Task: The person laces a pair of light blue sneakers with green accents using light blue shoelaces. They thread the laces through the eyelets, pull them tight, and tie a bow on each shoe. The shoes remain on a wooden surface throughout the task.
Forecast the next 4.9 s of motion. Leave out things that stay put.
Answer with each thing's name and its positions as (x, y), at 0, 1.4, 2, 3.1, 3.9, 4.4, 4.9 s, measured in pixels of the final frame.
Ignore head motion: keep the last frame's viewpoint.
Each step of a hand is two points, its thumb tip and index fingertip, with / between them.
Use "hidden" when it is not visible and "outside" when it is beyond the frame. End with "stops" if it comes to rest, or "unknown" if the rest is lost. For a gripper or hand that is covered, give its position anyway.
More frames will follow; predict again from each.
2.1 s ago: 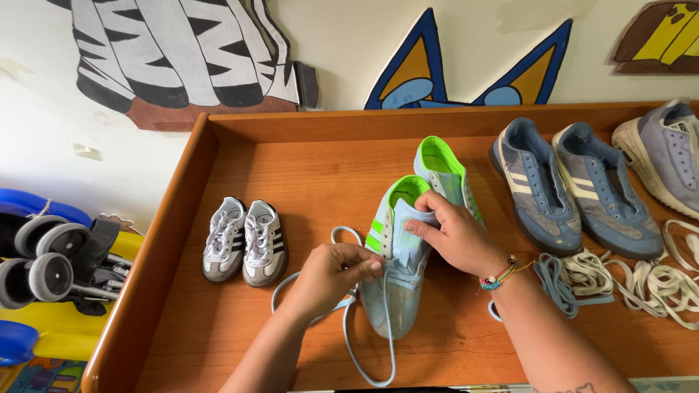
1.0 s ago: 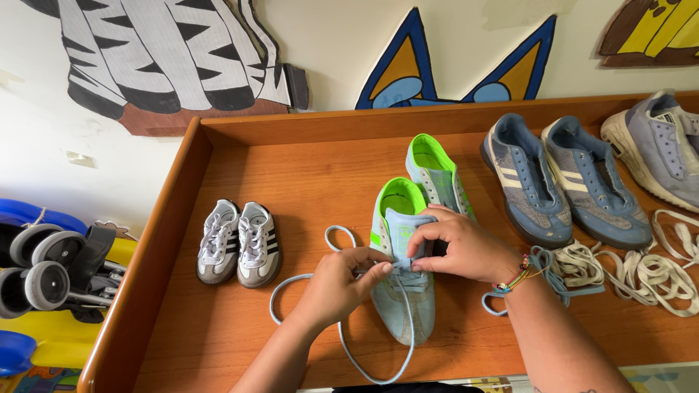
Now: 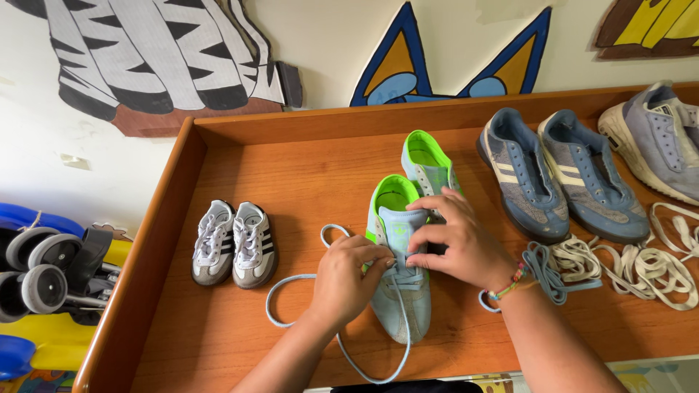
light blue shoelace: (396, 277) (406, 261) (416, 265) (413, 269) stops
left hand: (389, 261)/(389, 256) (357, 263)/(359, 236) (432, 300)/(388, 292) (380, 255)/(384, 264) (379, 261)/(380, 275) (395, 261)/(385, 278) (377, 278)/(362, 299)
right hand: (412, 262)/(418, 249) (523, 213)/(530, 213) (428, 265)/(441, 251) (434, 264)/(428, 259) (415, 268)/(417, 266) (419, 263)/(417, 261) (454, 266)/(458, 271)

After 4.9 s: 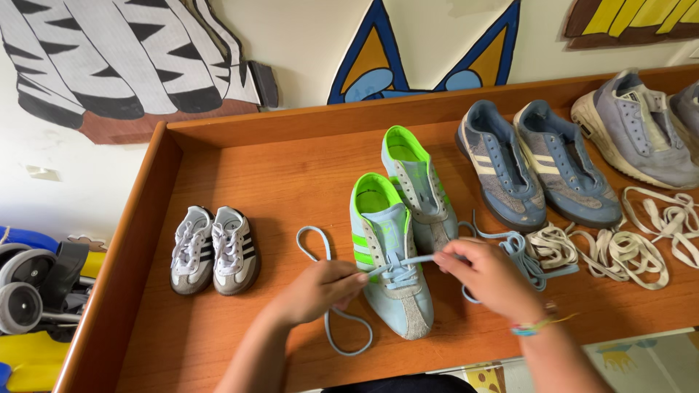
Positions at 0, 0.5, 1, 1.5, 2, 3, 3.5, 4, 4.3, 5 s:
light blue shoelace: (398, 267) (394, 266) (399, 288) (394, 275) (405, 278) (400, 275) stops
left hand: (363, 278)/(348, 300) (255, 250)/(258, 290) (408, 300)/(409, 281) (363, 381)/(383, 364) (398, 257)/(401, 253) (403, 265)/(405, 252) (400, 268)/(400, 256) (405, 263)/(407, 248) (391, 246)/(390, 242) (320, 266)/(310, 261)
right hand: (439, 262)/(443, 267) (562, 205)/(536, 228) (406, 314)/(418, 283) (524, 193)/(514, 211) (441, 248)/(430, 250) (433, 263)/(446, 263) (414, 264)/(428, 264) (405, 266)/(412, 251) (402, 267)/(403, 258) (419, 265)/(395, 260)

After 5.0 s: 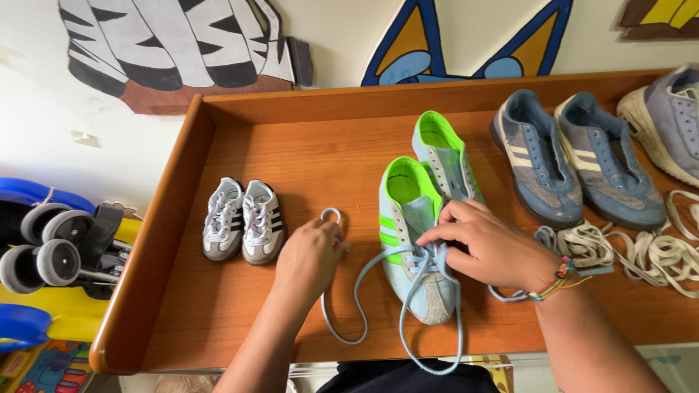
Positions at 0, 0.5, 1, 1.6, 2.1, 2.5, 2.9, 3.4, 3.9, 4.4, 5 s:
left hand: (344, 245)/(336, 240) (329, 235)/(332, 221) (378, 261)/(391, 247) (396, 252)/(399, 240) (421, 257)/(410, 220) (415, 259)/(397, 207) (413, 254)/(395, 214) (412, 250)/(390, 206) (419, 212)/(416, 205) (416, 214)/(426, 197) (420, 227)/(405, 171)
right hand: (446, 252)/(422, 244) (420, 258)/(421, 252) (418, 252)/(414, 245) (418, 251)/(413, 245) (417, 246)/(413, 242) (433, 206)/(436, 200) (412, 242)/(422, 220) (407, 219)/(411, 214) (423, 223)/(423, 214) (421, 218)/(427, 213) (421, 219)/(423, 201)

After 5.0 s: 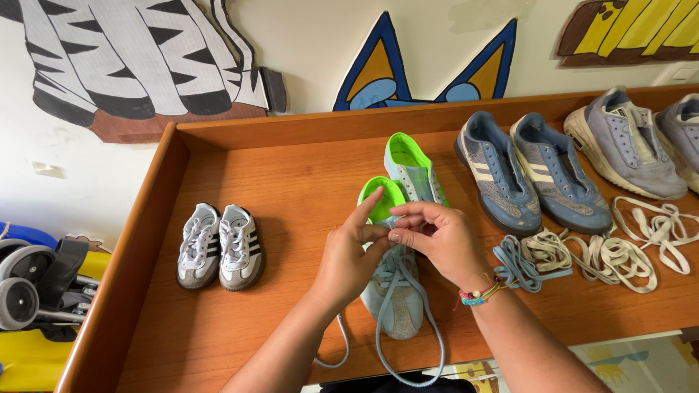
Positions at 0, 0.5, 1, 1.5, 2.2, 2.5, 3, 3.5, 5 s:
light blue shoelace: (395, 271) (394, 273) (396, 263) (387, 273) (408, 225) (391, 267) (394, 265) (393, 269) (395, 258)
left hand: (394, 242)/(376, 189) (394, 255)/(396, 233) (397, 260)/(394, 247) (409, 252)/(397, 239) (406, 232)/(394, 235) (408, 203)/(403, 222) (383, 269)/(364, 250) (405, 348)/(401, 349) (400, 203)/(404, 219)
right hand: (395, 234)/(396, 217) (391, 228)/(386, 231) (401, 194)/(395, 199) (394, 202)/(387, 210) (517, 89)/(501, 85) (418, 211)/(419, 205) (394, 247)/(394, 258) (393, 248)/(389, 257) (411, 220)/(398, 212)

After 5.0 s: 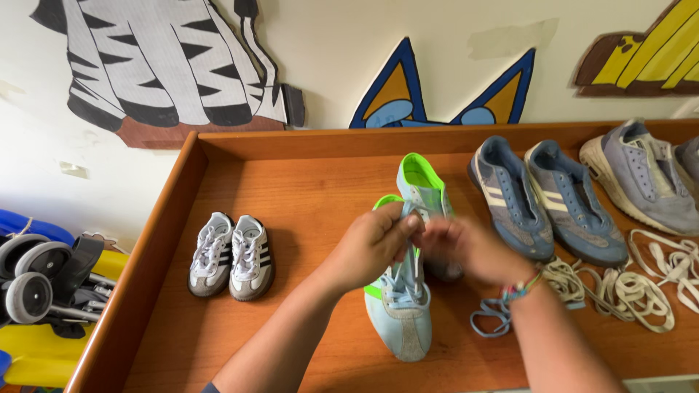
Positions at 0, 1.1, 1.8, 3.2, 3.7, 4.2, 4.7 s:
light blue shoelace: (405, 274) (405, 270) (408, 260) (399, 280) (398, 285) stops
left hand: (413, 220)/(416, 236) (417, 335)/(401, 240) (417, 242)/(423, 240) (348, 246)/(346, 255) (374, 291)/(366, 283) (356, 280)/(341, 282) (350, 279)/(359, 257)
right hand: (422, 237)/(410, 228) (394, 231)/(399, 248) (423, 222)/(414, 221) (463, 251)/(450, 247) (435, 269)/(441, 275) (440, 272)/(459, 271) (425, 275)/(429, 269)

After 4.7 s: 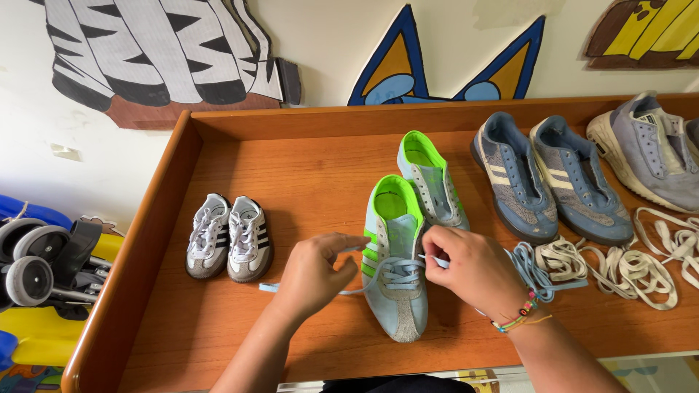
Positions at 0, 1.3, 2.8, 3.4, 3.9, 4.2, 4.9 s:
light blue shoelace: (400, 271) (406, 268) (413, 268) (417, 247) (416, 245) (419, 248) (411, 250)
left hand: (351, 261)/(360, 238) (374, 262)/(374, 253) (410, 274)/(404, 223) (427, 259)/(429, 224) (417, 236)/(429, 240) (424, 245)/(424, 242) (413, 230)/(412, 207)
right hand: (428, 257)/(432, 251) (401, 254)/(401, 247) (411, 246)/(414, 244) (425, 199)/(425, 189) (450, 204)/(452, 194) (456, 205)/(456, 190) (412, 239)/(409, 239)

